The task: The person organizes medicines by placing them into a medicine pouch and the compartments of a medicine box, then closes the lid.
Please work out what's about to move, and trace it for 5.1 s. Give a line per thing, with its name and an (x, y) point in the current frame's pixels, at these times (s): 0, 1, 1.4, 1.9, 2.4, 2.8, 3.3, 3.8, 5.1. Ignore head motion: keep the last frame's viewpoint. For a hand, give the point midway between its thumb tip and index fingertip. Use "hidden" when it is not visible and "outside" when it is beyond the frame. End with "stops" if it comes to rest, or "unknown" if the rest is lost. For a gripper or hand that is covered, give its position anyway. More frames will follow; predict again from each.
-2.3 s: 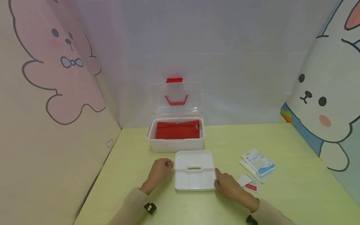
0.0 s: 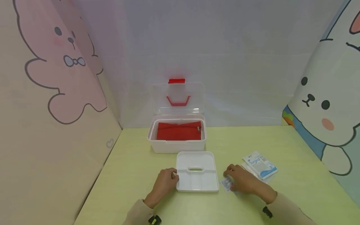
small gray printed sachet: (227, 183) (225, 165) (213, 160) (195, 166) (188, 181) (187, 183) stops
right hand: (227, 183) (227, 163) (216, 157) (197, 165) (189, 177) (187, 178) (186, 178) (187, 176) (230, 171)

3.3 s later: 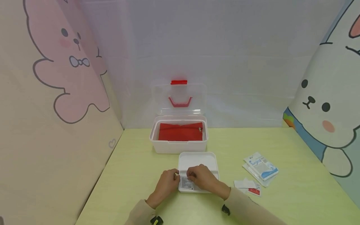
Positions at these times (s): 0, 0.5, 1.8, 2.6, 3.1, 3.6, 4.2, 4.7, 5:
blue-printed bandage strip: (244, 184) (244, 184) (244, 184) (241, 184) (241, 178) (241, 176) (239, 168) (231, 163) (221, 162)
right hand: (188, 178) (189, 176) (231, 171) (241, 186) (240, 182) (241, 178) (240, 169) (232, 160) (222, 160)

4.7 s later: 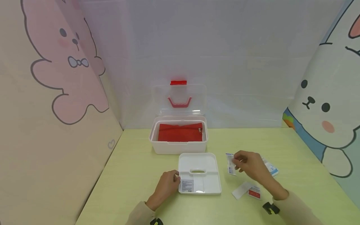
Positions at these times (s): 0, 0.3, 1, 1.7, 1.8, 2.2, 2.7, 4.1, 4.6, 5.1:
blue-printed bandage strip: (231, 164) (221, 163) (200, 177) (199, 183) stops
right hand: (232, 161) (222, 160) (201, 174) (200, 180) (201, 181) (202, 182) (204, 175) (238, 183) (238, 191) (239, 190)

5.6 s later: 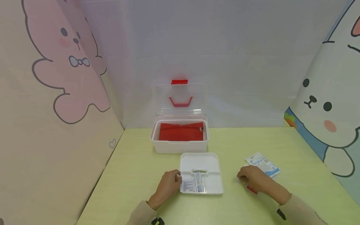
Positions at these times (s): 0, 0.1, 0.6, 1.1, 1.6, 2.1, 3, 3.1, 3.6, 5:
plain white bandage strip: (242, 181) (241, 179) (234, 164) (219, 162) (204, 170) (199, 179) stops
right hand: (240, 179) (238, 177) (234, 164) (220, 161) (206, 169) (200, 178) (203, 182) (203, 182) (209, 177) (249, 180)

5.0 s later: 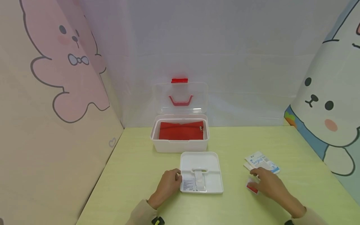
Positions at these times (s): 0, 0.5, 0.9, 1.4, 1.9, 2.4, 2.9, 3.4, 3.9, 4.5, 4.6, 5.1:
red and white sachet: (253, 186) (251, 183) (251, 184) (251, 185) (252, 183) (243, 166) (228, 166) (216, 177) (213, 184) stops
right hand: (249, 180) (250, 184) (252, 187) (251, 186) (252, 177) (243, 161) (228, 162) (216, 173) (212, 180) (211, 181) (211, 181) (213, 176)

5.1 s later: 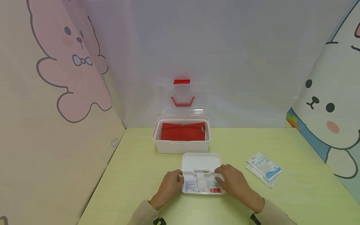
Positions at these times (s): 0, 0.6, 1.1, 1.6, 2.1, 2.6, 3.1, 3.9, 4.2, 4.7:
blue and white dressing packet: (265, 166) (265, 166) (265, 166) (258, 163) (258, 164) (261, 161) (256, 150) (226, 148) (210, 152) (200, 161)
right hand: (215, 176) (234, 158) (251, 158) (255, 166) (257, 166) (260, 161) (253, 151) (227, 149) (215, 154) (202, 162)

